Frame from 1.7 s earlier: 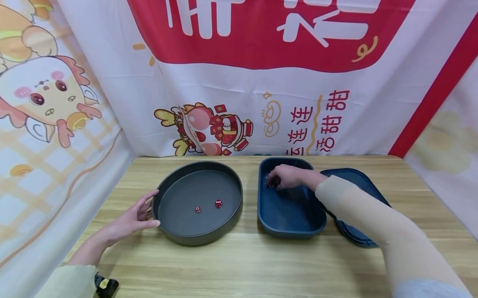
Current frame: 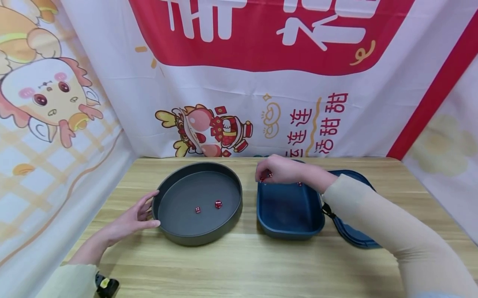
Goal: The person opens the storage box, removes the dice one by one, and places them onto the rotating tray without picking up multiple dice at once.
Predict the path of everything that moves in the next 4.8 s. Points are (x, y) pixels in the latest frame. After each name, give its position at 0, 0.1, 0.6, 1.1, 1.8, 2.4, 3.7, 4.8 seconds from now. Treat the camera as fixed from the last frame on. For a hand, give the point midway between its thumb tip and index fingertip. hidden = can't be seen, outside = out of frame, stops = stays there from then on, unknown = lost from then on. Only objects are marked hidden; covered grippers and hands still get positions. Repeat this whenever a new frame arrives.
small red die: (261, 180) (257, 179) (233, 185) (206, 193) (195, 202) stops
right hand: (255, 183) (251, 184) (227, 189) (201, 196) (192, 202) (195, 197) (257, 189) (274, 180)

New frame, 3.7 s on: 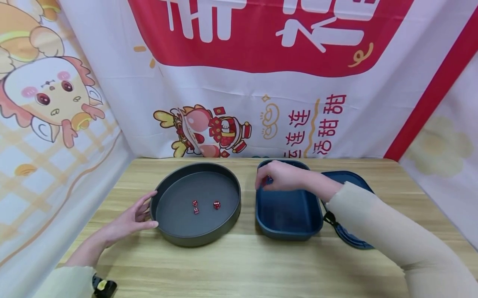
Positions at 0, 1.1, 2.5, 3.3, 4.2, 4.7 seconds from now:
red die with white pips: hidden (270, 177) (277, 186) (276, 178) (246, 183) (226, 187)
right hand: (256, 190) (273, 181) (272, 187) (271, 179) (240, 186) (221, 189)

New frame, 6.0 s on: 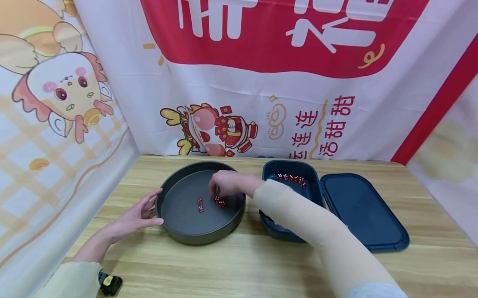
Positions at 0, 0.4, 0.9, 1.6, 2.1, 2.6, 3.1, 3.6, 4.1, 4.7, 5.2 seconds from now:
red die with white pips: hidden hidden hidden hidden (281, 177) (281, 177) (281, 178) (283, 186) (284, 184) (271, 180) (254, 183)
right hand: (212, 195) (219, 191) (237, 187) (269, 188) (279, 188) (278, 181) (276, 181) (277, 187) (278, 185) (265, 182) (248, 185)

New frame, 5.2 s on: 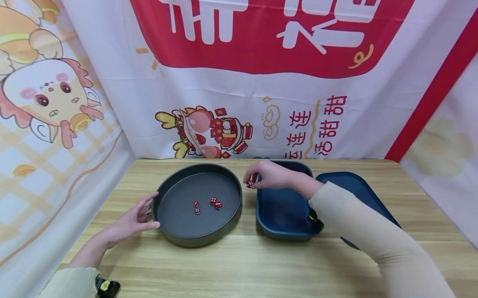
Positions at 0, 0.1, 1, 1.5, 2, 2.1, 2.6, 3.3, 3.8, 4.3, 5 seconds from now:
red die with white pips: (249, 184) (245, 185) (214, 199) (208, 208) (209, 213) stops
right hand: (243, 186) (239, 187) (208, 201) (203, 209) (206, 209) (207, 206) (229, 198) (264, 193) (278, 185) stops

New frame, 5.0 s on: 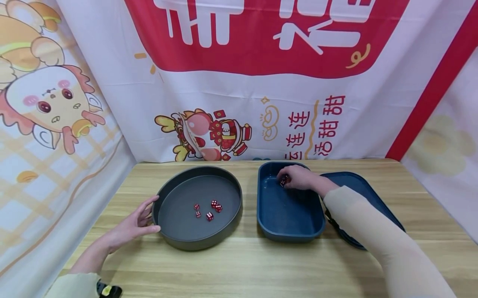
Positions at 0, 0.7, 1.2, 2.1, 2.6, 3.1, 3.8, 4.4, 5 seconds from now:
red die with white pips: (283, 182) (282, 187) (279, 187) (250, 183) (230, 190) (222, 199) (222, 203) stops
right hand: (277, 183) (277, 188) (274, 187) (246, 185) (226, 191) (218, 200) (221, 194) (248, 188) (270, 183)

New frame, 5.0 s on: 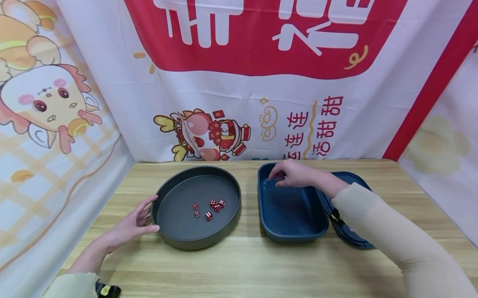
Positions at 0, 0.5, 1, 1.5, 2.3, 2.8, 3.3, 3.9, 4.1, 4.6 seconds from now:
red die with white pips: (286, 178) (286, 178) (286, 179) (284, 185) (284, 185) (275, 178) (253, 179) (225, 192) (215, 196) (206, 210)
right hand: (269, 183) (281, 182) (281, 180) (279, 185) (279, 185) (270, 179) (248, 181) (220, 194) (210, 198) (202, 206)

